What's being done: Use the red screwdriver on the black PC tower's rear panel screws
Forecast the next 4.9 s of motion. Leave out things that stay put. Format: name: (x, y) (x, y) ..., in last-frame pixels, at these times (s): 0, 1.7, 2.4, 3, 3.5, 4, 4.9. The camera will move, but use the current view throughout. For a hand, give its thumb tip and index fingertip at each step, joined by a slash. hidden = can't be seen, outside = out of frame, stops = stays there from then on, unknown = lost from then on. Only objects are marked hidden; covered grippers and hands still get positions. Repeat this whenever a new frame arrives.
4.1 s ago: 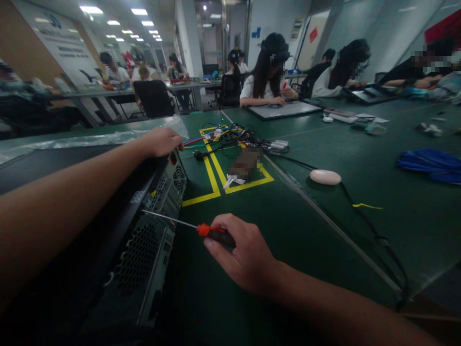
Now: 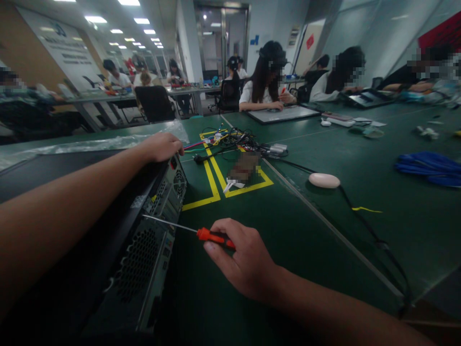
right hand: (207, 244)/(209, 237) (215, 242)/(212, 232) (216, 234)/(215, 227) (215, 234)/(215, 227) (215, 240)/(215, 231) (215, 241)/(215, 232) (212, 238)/(214, 232)

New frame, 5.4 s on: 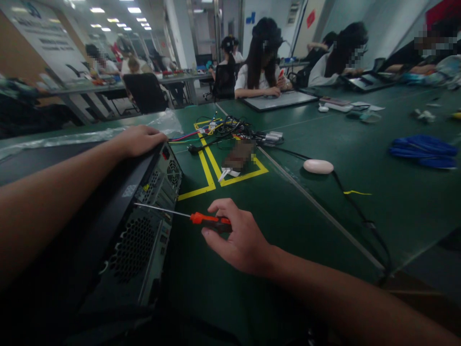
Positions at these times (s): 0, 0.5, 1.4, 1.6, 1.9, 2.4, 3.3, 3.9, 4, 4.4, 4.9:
right hand: (205, 232)/(207, 215) (205, 230)/(208, 223) (205, 227)/(206, 218) (204, 224)/(203, 219) (201, 233)/(203, 219) (205, 229)/(206, 223) (204, 231)/(205, 223) (205, 222)/(204, 216) (204, 222)/(204, 218) (207, 229)/(209, 221) (207, 229)/(208, 223)

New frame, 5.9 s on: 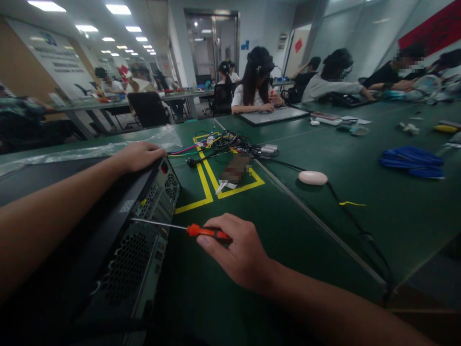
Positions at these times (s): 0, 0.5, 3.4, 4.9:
right hand: (199, 238)/(201, 233) (202, 250)/(204, 234) (197, 249)/(203, 229) (198, 243)/(202, 237)

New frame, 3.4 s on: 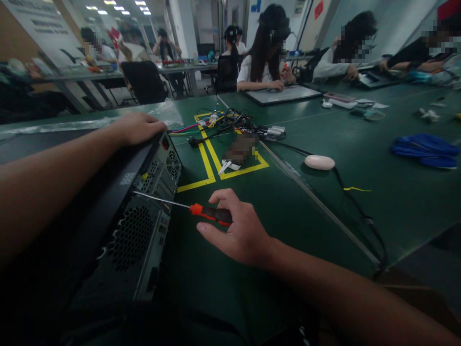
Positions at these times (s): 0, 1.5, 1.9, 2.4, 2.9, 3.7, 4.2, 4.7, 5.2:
right hand: (201, 224)/(207, 206) (202, 219)/(206, 214) (200, 224)/(205, 210) (206, 219)/(207, 214) (206, 220)/(207, 213) (205, 215)/(205, 210) (206, 221)/(206, 214) stops

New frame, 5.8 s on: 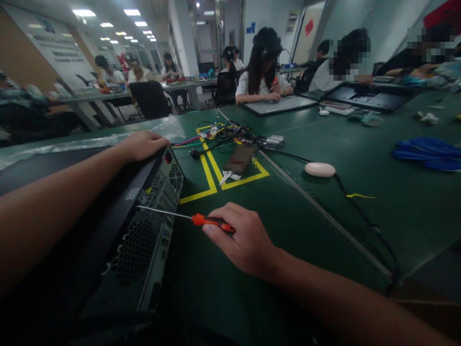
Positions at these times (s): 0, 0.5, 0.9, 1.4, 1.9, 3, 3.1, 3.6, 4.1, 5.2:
right hand: (205, 226)/(207, 225) (206, 236)/(209, 227) (206, 233)/(209, 228) (206, 231)/(210, 225) (205, 228)/(207, 223) (205, 231)/(206, 226) (205, 231)/(206, 226) (205, 231)/(206, 223) (200, 234)/(201, 220) (205, 233)/(206, 227)

